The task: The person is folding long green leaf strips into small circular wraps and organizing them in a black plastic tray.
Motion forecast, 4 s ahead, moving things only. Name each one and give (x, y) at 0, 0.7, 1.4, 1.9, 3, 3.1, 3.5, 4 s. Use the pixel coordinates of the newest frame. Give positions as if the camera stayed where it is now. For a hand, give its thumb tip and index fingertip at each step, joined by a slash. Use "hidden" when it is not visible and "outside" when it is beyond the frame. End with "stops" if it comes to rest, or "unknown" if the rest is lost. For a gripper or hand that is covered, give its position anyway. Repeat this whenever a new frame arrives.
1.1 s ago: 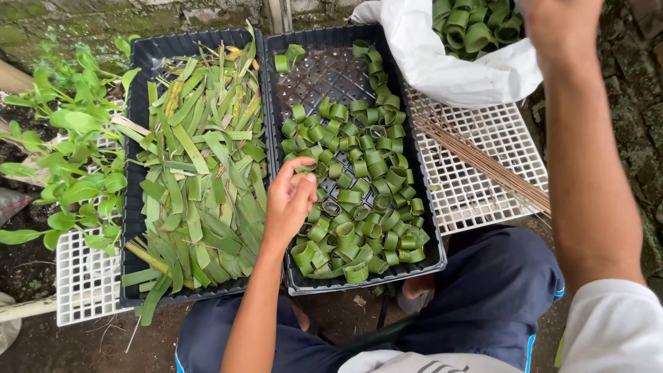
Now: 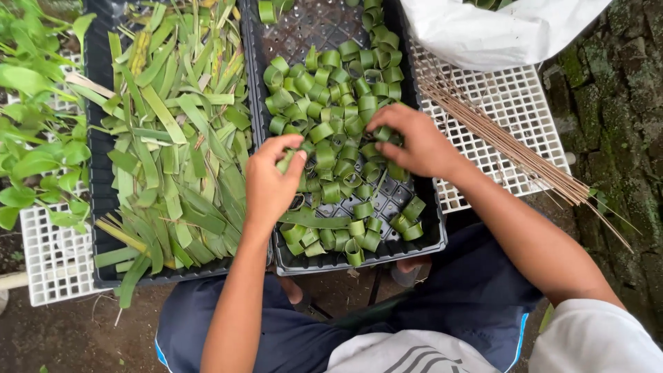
green leaf ring: (385, 135) (396, 124) hidden hidden hidden hidden hidden hidden
green leaf ring: hidden hidden hidden (353, 178) (343, 167) (354, 173) (385, 132) hidden
left hand: (301, 156)/(304, 140) (324, 179)/(334, 159) (332, 191)/(333, 162) (343, 189)/(340, 175) (339, 175)/(332, 151) (350, 183)/(344, 159) (329, 172)/(328, 154) (324, 189)/(329, 190)
right hand: (382, 145)/(370, 130) (387, 140)/(384, 119) (387, 139)/(378, 136) (362, 182)/(360, 180) (356, 180)/(349, 135) (351, 194)/(335, 144) (384, 155)/(371, 128) (382, 188)/(383, 174)

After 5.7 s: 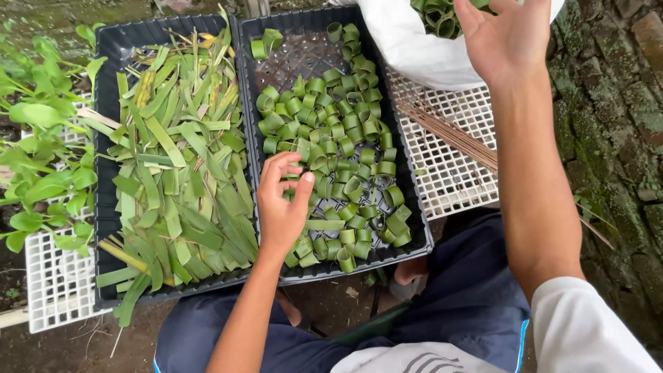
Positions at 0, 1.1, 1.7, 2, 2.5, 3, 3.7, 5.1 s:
green leaf ring: hidden (371, 156) (386, 152) (387, 146) (375, 174) (381, 170) (375, 172) (388, 152)
green leaf ring: hidden hidden hidden (345, 202) (345, 184) (328, 191) (341, 181) (371, 149)
left hand: (309, 173)/(303, 158) (352, 220)/(359, 215) (344, 249)/(364, 242) (347, 220)/(353, 217) (342, 195)/(342, 196) (333, 195)/(335, 188) (331, 189)/(335, 193) (342, 221)/(357, 218)
right hand: outside (372, 170)/(372, 144) (365, 153)/(366, 155) (367, 149)/(367, 151) (350, 202)/(343, 168) (361, 188)/(355, 172) (358, 190)/(349, 165) (360, 171)/(359, 147)

